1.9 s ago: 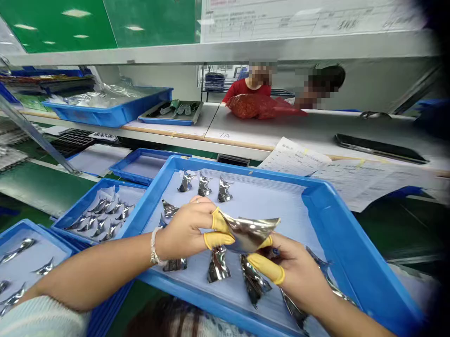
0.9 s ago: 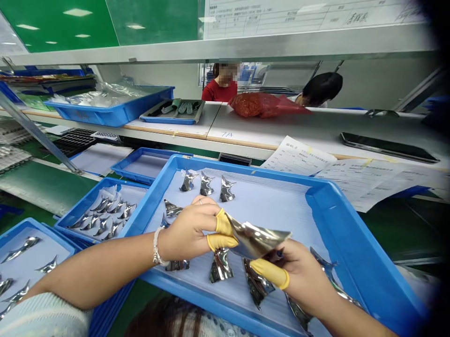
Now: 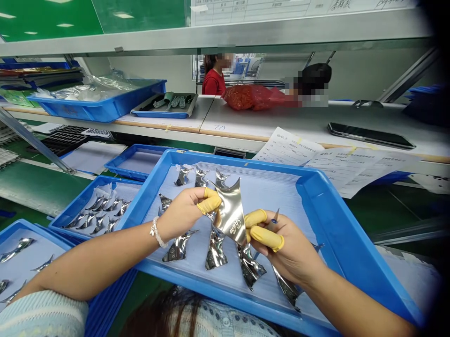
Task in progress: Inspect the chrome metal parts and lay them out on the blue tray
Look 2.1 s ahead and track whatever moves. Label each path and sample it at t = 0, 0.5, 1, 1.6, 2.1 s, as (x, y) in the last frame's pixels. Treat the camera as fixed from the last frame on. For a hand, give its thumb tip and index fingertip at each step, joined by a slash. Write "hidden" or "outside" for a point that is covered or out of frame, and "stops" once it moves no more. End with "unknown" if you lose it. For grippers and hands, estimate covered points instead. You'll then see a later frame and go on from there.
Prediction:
curved chrome metal part: (231, 213) (227, 206) (230, 209) (247, 204) (275, 193)
thin blue pen-like tool: (274, 222) (261, 222) (260, 228) (275, 225) (315, 213)
left hand: (226, 201)/(217, 213) (224, 203)/(215, 210) (226, 205)/(218, 212) (228, 214)/(230, 210) (227, 222)/(231, 211)
right hand: (251, 228)/(243, 229) (237, 229)/(238, 231) (242, 219)/(242, 225) (250, 202)/(261, 217) (275, 205)/(274, 207)

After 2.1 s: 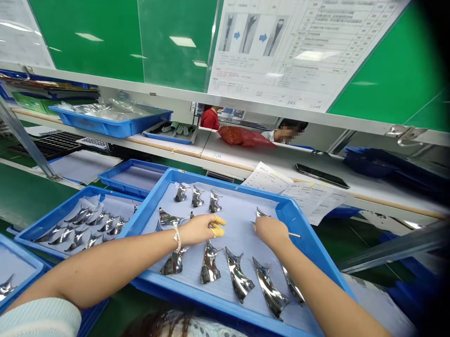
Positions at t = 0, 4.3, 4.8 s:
curved chrome metal part: (214, 201) (237, 223) (236, 221)

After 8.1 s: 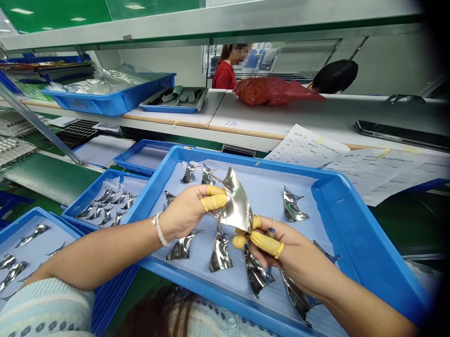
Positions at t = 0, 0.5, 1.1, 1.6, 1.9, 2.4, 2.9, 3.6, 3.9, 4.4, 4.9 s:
curved chrome metal part: (236, 203) (238, 207) (237, 209) (241, 211) (254, 200) (258, 193) (263, 198) (278, 196) (287, 195) stops
curved chrome metal part: (209, 175) (209, 175) (209, 175) (209, 175) (209, 175) (209, 175) (207, 173) (291, 195) (327, 214) (340, 248) (304, 233)
thin blue pen-like tool: (271, 233) (266, 236) (271, 240) (279, 237) (286, 231) hidden hidden (357, 225) (393, 239) (434, 301) (372, 241)
left hand: (232, 198)/(223, 204) (232, 203)/(224, 210) (233, 198)/(224, 208) (234, 200)/(224, 210) (233, 207)/(233, 213) (225, 205)/(229, 198) (216, 194)/(216, 183) (292, 199)/(281, 199) (325, 245)/(311, 203) (346, 274)/(313, 250) (327, 236)/(291, 235)
right hand: (248, 230)/(242, 238) (242, 236)/(240, 242) (244, 245)/(246, 249) (265, 234)/(257, 244) (272, 206)/(278, 218) (258, 210)/(259, 211) (273, 199)/(275, 206) (337, 194)/(314, 196) (340, 227)/(341, 235) (362, 265)/(372, 284) (341, 222)/(337, 250)

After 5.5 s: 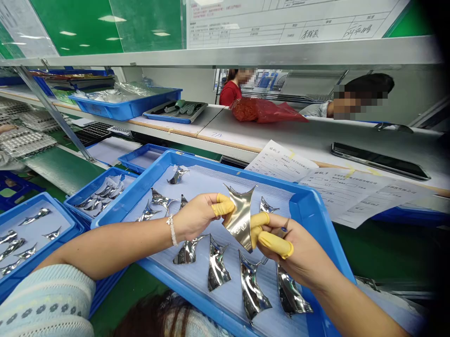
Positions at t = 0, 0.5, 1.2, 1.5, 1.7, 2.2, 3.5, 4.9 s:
curved chrome metal part: (240, 216) (240, 213) (243, 212) (244, 211) (240, 211) (238, 212) (256, 199) (248, 196)
curved chrome metal part: (178, 175) (178, 175) (178, 175) (178, 175) (178, 175) (182, 173) (227, 189) (225, 188)
thin blue pen-like tool: (281, 231) (274, 230) (277, 237) (279, 236) (278, 233) (273, 232) (291, 225) (276, 219)
left hand: (240, 204)/(228, 213) (239, 207)/(232, 212) (242, 213)/(232, 215) (241, 215)/(230, 219) (237, 210)/(232, 217) (185, 173)/(183, 171) (223, 193)/(220, 189) (220, 196)/(221, 191)
right hand: (254, 233)/(246, 233) (248, 229)/(249, 234) (246, 234)/(244, 236) (247, 233)/(247, 237) (251, 230)/(249, 234) (246, 231)/(244, 233) (263, 219)/(258, 220) (250, 214)/(251, 218)

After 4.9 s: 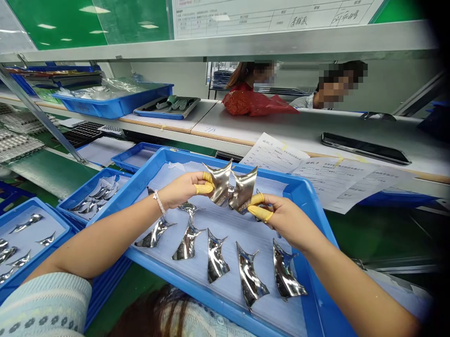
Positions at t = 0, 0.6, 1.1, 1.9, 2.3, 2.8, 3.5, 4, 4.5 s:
curved chrome metal part: (243, 189) (243, 191) (245, 182) (236, 181) (220, 178) (224, 177) (245, 211) (232, 187) (227, 188)
curved chrome metal part: (220, 183) (217, 180) (230, 205) (246, 202) (259, 195) (252, 207) (265, 186) (273, 197) (267, 200)
thin blue pen-like tool: (271, 210) (271, 210) (271, 212) (268, 217) (283, 210) (285, 230) (290, 208) (313, 223) (305, 218)
left hand: (216, 191)/(217, 186) (210, 181)/(212, 179) (218, 210)/(219, 207) (229, 215)/(234, 212) (218, 193)/(225, 189) (220, 198)/(229, 198) (227, 233)/(235, 243) (224, 210)/(232, 213) (223, 202)/(217, 190)
right hand: (246, 207)/(247, 210) (249, 207)/(251, 211) (245, 209)/(242, 210) (243, 214)/(241, 207) (263, 202)/(260, 198) (258, 219)/(259, 223) (266, 197)/(268, 200) (278, 209)/(285, 216) (270, 206)/(275, 210)

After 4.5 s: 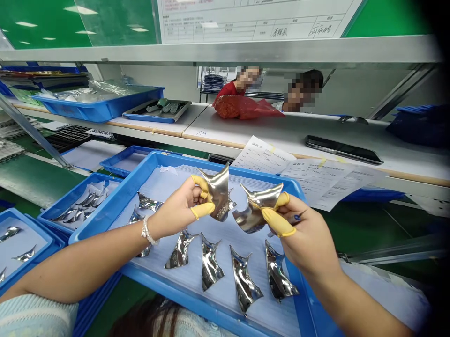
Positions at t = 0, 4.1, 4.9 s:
curved chrome metal part: (219, 193) (128, 164) (128, 164)
curved chrome metal part: (257, 206) (162, 167) (167, 188)
thin blue pen-like tool: (294, 220) hidden (177, 209)
left hand: (214, 207)/(208, 195) (158, 166)/(164, 164) (148, 189)/(159, 190)
right hand: (261, 209)/(265, 213) (157, 170)/(168, 172) (160, 198)/(162, 199)

